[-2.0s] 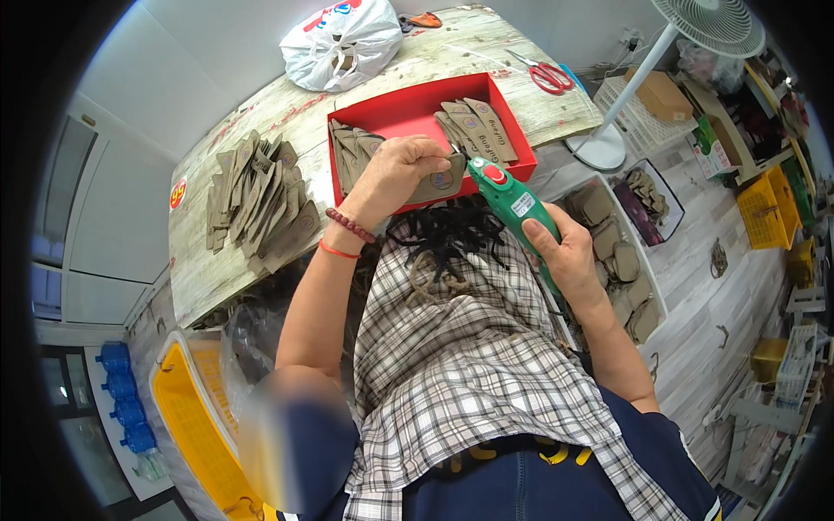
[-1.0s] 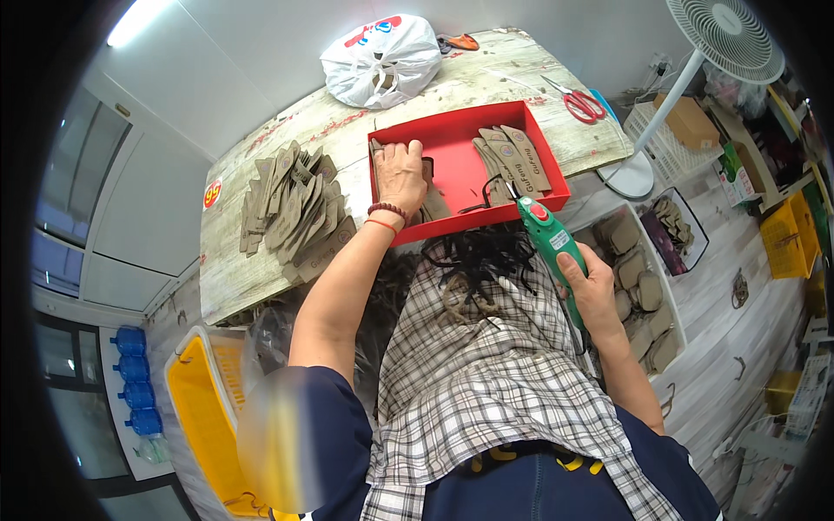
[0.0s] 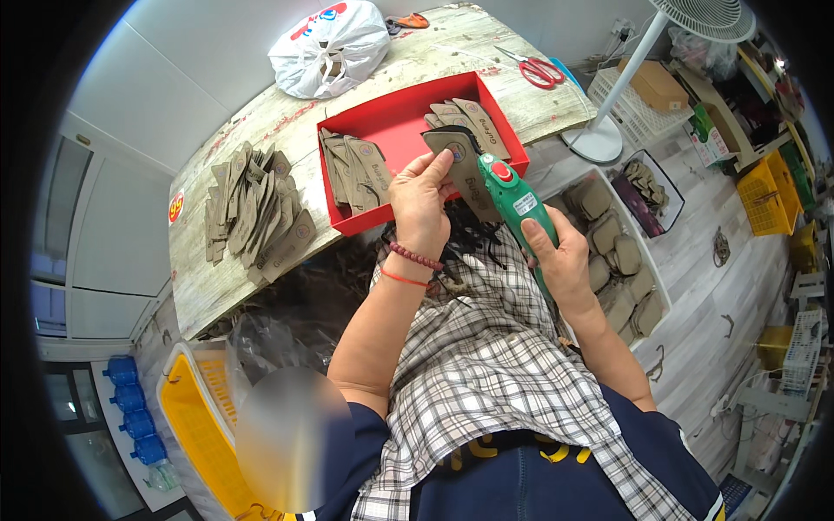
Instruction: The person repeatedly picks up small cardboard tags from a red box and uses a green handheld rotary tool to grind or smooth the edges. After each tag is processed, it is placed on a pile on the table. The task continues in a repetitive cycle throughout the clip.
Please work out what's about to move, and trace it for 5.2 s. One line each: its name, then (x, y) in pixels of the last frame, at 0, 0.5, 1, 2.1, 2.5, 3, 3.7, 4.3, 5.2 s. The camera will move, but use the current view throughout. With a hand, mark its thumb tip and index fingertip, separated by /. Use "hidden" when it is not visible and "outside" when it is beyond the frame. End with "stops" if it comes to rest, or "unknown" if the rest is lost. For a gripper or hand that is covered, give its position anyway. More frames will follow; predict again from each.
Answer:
brown GuFeng tag: (467, 172) (440, 171) (442, 189) hidden hidden hidden hidden hidden hidden
brown GuFeng tag: (373, 169) (373, 169) (373, 169) (373, 169) (373, 169) (373, 171) (440, 173) (452, 197) (423, 207)
left hand: (446, 151)/(449, 149) (435, 151)/(441, 146) (446, 168)/(447, 167) (317, 158)/(304, 142) (363, 150)/(366, 138) (362, 152)/(366, 137) (413, 138)/(422, 138) (439, 157)/(445, 155) (445, 178)/(443, 177)

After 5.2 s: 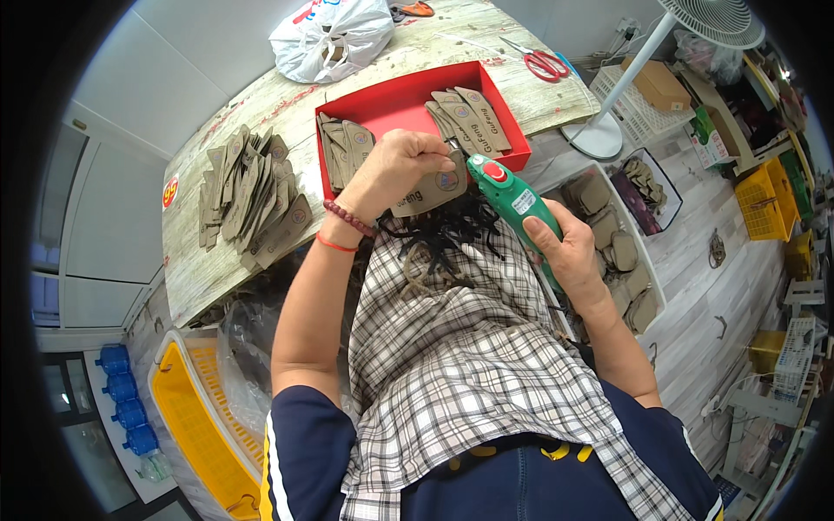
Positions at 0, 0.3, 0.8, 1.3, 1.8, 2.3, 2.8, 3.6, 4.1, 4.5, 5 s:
green handheld electric trimmer: (516, 206) (523, 203) (518, 212) (507, 198) (519, 202) (522, 197) (516, 202) (518, 207) (504, 210) (501, 198) (512, 200)
brown GuFeng tag: (429, 190) (306, 163) hidden hidden hidden hidden hidden hidden hidden hidden hidden
brown GuFeng tag: (360, 148) (360, 148) (360, 148) (387, 116) (462, 152) (462, 179) (437, 180) (247, 175) hidden hidden hidden
brown GuFeng tag: hidden hidden hidden (355, 160) (355, 160) (355, 160) (355, 160) (355, 160) (357, 140) (408, 125) (448, 139)
left hand: (448, 165)/(445, 163) (327, 133)/(328, 137) (365, 147)/(355, 117) (369, 105)/(372, 103) (438, 127)/(443, 124) (450, 146)/(456, 146) (444, 149)/(451, 151) (284, 146)/(273, 130) (357, 139)/(356, 115) (389, 115)/(387, 112) (423, 127)/(421, 127)
right hand: (525, 221)/(522, 209) (529, 215)/(524, 204) (527, 223)/(523, 216) (512, 210)/(512, 200) (526, 216)/(525, 205) (530, 212)/(526, 205) (525, 218)/(522, 209) (530, 217)/(523, 217) (514, 222)/(511, 214) (508, 212)/(510, 202) (518, 213)/(519, 204)

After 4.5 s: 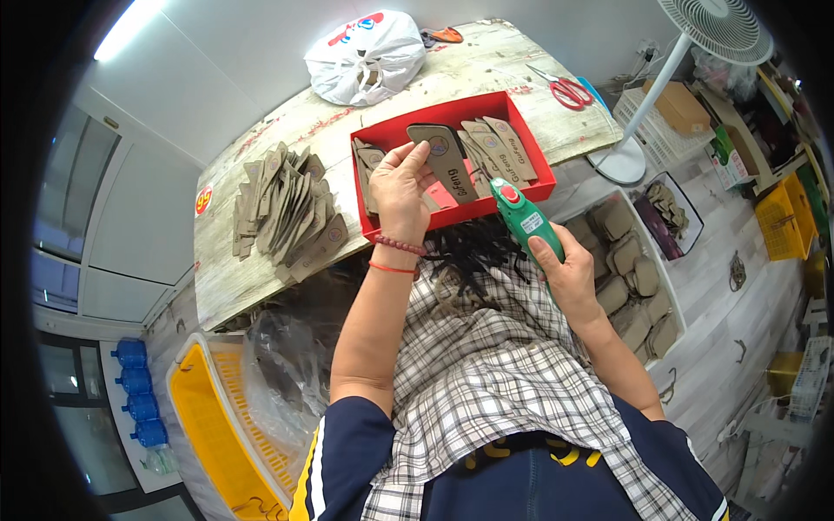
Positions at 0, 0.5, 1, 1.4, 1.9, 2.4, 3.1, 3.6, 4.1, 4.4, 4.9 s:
green handheld electric trimmer: (526, 225) (537, 227) (544, 209) (545, 213) (546, 212) (552, 224) (540, 227) (541, 220) stops
brown GuFeng tag: (446, 162) (480, 175) (487, 195) (469, 184) (473, 193) (267, 194) hidden hidden hidden hidden hidden
brown GuFeng tag: hidden (392, 182) (392, 182) (392, 182) (392, 182) (392, 182) (410, 179) (492, 171) (504, 192) (482, 190) (482, 192)
left hand: (423, 144)/(422, 142) (455, 157)/(453, 157) (469, 157)/(469, 155) (465, 154)/(466, 148) (471, 168)/(476, 163) (275, 169)/(278, 171) (406, 160)/(404, 151) (455, 137)/(458, 133) (479, 161)/(482, 159) (475, 156)/(477, 153) (480, 167)/(483, 163)
right hand: (532, 239)/(535, 229) (542, 240)/(543, 231) (551, 224)/(547, 217) (552, 229)/(547, 221) (553, 229)/(549, 220) (558, 238)/(553, 230) (546, 239)/(545, 231) (548, 235)/(549, 225) (555, 230)/(552, 222) stops

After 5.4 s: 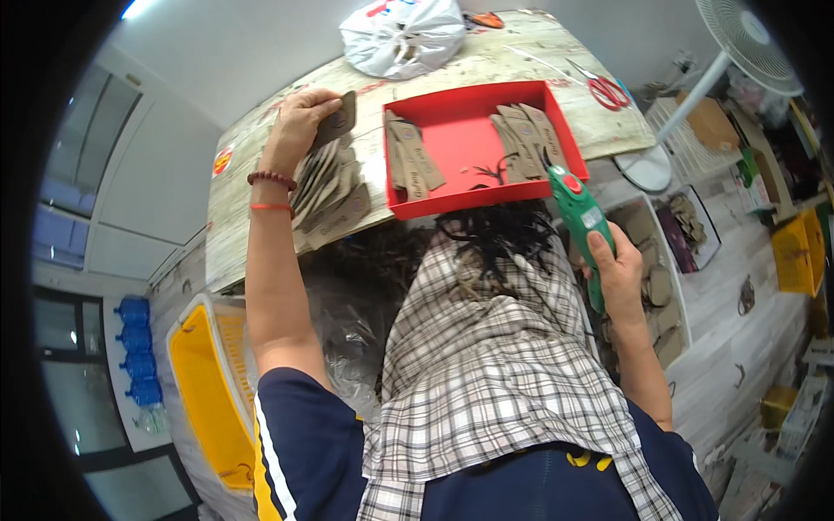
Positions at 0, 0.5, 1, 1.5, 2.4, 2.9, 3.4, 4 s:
green handheld electric trimmer: (582, 219) (569, 227) (565, 218) (572, 214) (572, 226) (569, 222) (572, 227) (576, 224)
brown GuFeng tag: (417, 155) (417, 155) (470, 127) (513, 148) (509, 182) (508, 192) (498, 183) (303, 147)
left hand: (336, 103)/(344, 104) (408, 148)/(395, 115) (451, 126)/(449, 119) (484, 119)/(487, 119) (505, 156)/(508, 152) (511, 171)/(516, 168) (503, 168)/(504, 167) (310, 132)/(313, 135)
right hand: (590, 234)/(583, 224) (577, 240)/(573, 232) (572, 231)/(571, 223) (577, 231)/(577, 218) (579, 242)/(576, 230) (577, 240)/(574, 229) (579, 244)/(576, 231) (585, 238)/(579, 228)

